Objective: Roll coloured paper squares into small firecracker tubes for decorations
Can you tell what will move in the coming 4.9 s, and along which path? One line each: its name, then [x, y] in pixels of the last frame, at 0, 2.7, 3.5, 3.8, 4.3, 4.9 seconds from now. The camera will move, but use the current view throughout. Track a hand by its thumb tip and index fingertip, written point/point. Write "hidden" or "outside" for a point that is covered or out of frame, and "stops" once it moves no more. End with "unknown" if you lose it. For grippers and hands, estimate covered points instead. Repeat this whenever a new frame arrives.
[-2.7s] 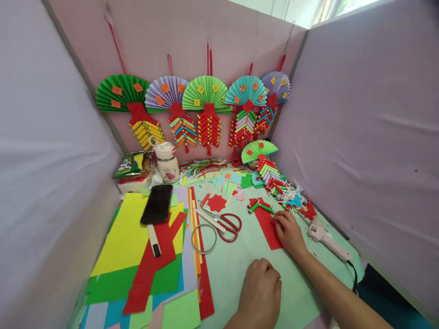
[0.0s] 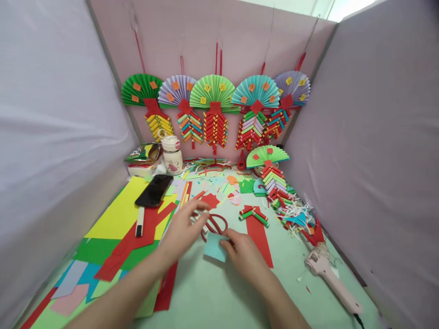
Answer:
light blue paper square: [215, 247] [197, 265] [211, 248] [213, 250] [214, 236] [228, 240]
pink paper square: hidden hidden [193, 222] [194, 260] [200, 229] [214, 258]
right hand: [224, 241]/[223, 247] [203, 261]/[205, 266] [220, 242]/[217, 247] [220, 243]/[219, 250] [218, 229]/[216, 234] [234, 230]/[232, 235]

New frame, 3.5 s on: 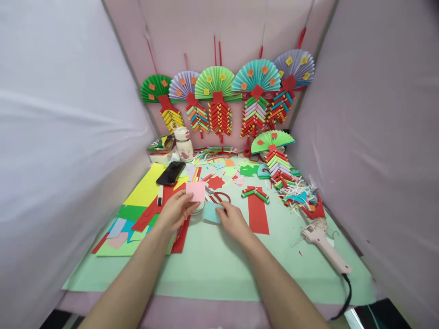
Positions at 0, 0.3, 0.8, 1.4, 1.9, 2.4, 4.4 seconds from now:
light blue paper square: [212, 213] [216, 214] [217, 205] [230, 213] [228, 216] [210, 216] [217, 181]
pink paper square: [196, 191] [198, 219] [204, 199] [215, 221] [210, 223] [199, 206] hidden
left hand: [194, 194]/[192, 194] [195, 219]/[194, 216] [201, 202]/[201, 198] [211, 220]/[212, 210] [204, 218]/[209, 213] [206, 201]/[205, 201] [234, 140]/[231, 140]
right hand: [219, 209]/[217, 213] [220, 210]/[219, 216] [218, 200]/[217, 204] [233, 202]/[232, 207] [232, 202]/[231, 207] [217, 200]/[216, 202] [203, 223]/[206, 226]

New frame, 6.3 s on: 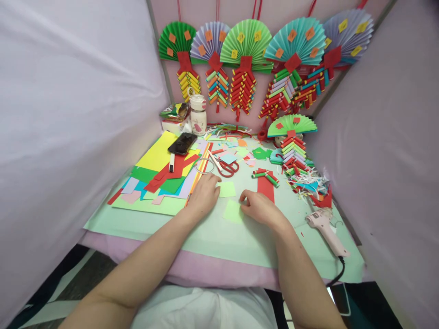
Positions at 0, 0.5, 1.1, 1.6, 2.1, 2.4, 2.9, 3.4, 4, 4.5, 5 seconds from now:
light green paper square: [226, 189] [228, 188] [221, 188] [217, 187] [211, 184] [210, 184] [217, 186] stops
light green paper square: [233, 212] [229, 218] [225, 217] [231, 218] [228, 214] stops
thin roll of double-sided tape: [204, 165] [204, 165] [204, 165] [204, 165] [204, 165] [204, 166] [224, 176] [222, 178] [226, 175] [225, 174] [218, 178]
left hand: [217, 188]/[221, 184] [221, 195]/[230, 195] [216, 193]/[223, 186] [234, 240]/[235, 223] [215, 194]/[216, 188] [204, 176]/[205, 172] [210, 176]/[211, 178] [218, 178]/[219, 171] [211, 173]/[214, 173] [212, 172]/[213, 170] [215, 172]/[219, 177]
right hand: [246, 206]/[242, 202] [227, 230]/[222, 214] [241, 195]/[232, 187] [234, 196]/[224, 190] [233, 186]/[226, 180] [227, 180]/[221, 177] [236, 179]/[233, 172] [232, 181]/[227, 178] [233, 180]/[230, 176] [236, 179]/[232, 178] [224, 188]/[222, 180]

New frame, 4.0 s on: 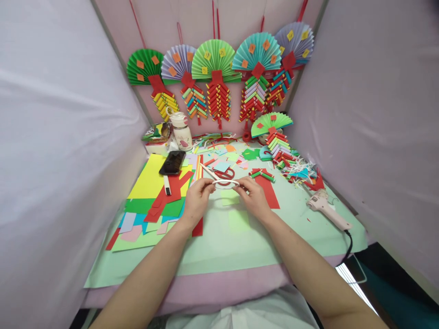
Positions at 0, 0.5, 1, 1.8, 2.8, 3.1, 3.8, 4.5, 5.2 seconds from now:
thin roll of double-sided tape: [226, 184] [225, 183] [219, 189] [218, 185] [218, 191] [214, 200] [215, 212] stops
left hand: [213, 186]/[215, 185] [213, 185]/[213, 182] [217, 184]/[221, 188] [227, 196]/[226, 200] [228, 199]/[225, 203] [224, 184]/[220, 187] [226, 197]/[220, 204] [223, 196]/[221, 203] [222, 196]/[221, 202]
right hand: [236, 187]/[232, 185] [238, 185]/[234, 185] [229, 197]/[224, 190] [236, 190]/[232, 188] [233, 193]/[233, 194] [235, 183]/[235, 187] [237, 191]/[237, 195] stops

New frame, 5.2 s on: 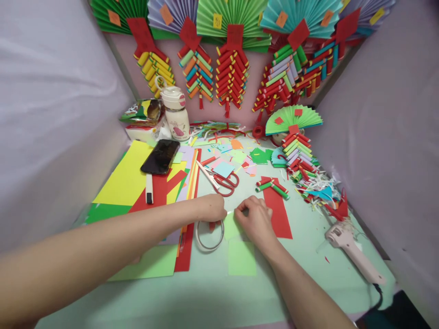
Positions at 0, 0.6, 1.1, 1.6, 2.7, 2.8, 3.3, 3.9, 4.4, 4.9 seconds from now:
light green paper square: [232, 226] [232, 226] [232, 224] [226, 229] [225, 235] [224, 234] [228, 230] stops
red-handled scissors: [222, 181] [222, 181] [222, 181] [222, 181] [222, 181] [222, 181] [222, 182] [255, 206] [263, 237] [248, 241]
left hand: [221, 217]/[218, 227] [226, 221]/[219, 228] [234, 221]/[227, 228] [230, 217]/[220, 218] [210, 222]/[211, 219] stops
right hand: [241, 210]/[240, 214] [251, 207]/[246, 205] [238, 224]/[233, 224] [238, 228]/[231, 225] [235, 231]/[218, 220] [235, 229]/[219, 220] [224, 188]/[228, 183] [264, 216]/[262, 217] [269, 252]/[265, 229] [254, 247]/[251, 233]

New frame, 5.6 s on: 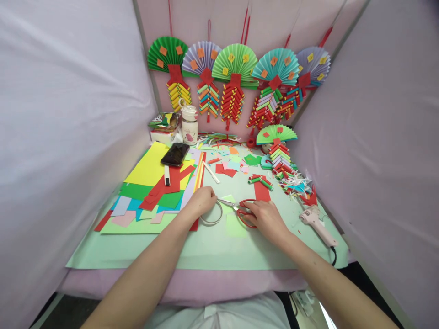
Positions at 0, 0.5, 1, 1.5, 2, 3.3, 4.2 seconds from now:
thin roll of double-sided tape: [211, 211] [200, 209] [209, 216] [203, 199] [205, 200] [216, 217] [216, 219]
red-handled scissors: [240, 209] [238, 209] [231, 180] [225, 174] stops
left hand: [213, 197]/[214, 199] [207, 196]/[206, 198] [219, 203]/[218, 205] [213, 184]/[209, 187] [213, 184]/[209, 187] [226, 199]/[219, 206] [222, 202]/[220, 207]
right hand: [245, 212]/[241, 206] [245, 213]/[240, 206] [232, 183]/[237, 180] [228, 196]/[223, 193] [227, 206]/[221, 196] [237, 198]/[236, 203] [238, 200]/[237, 205]

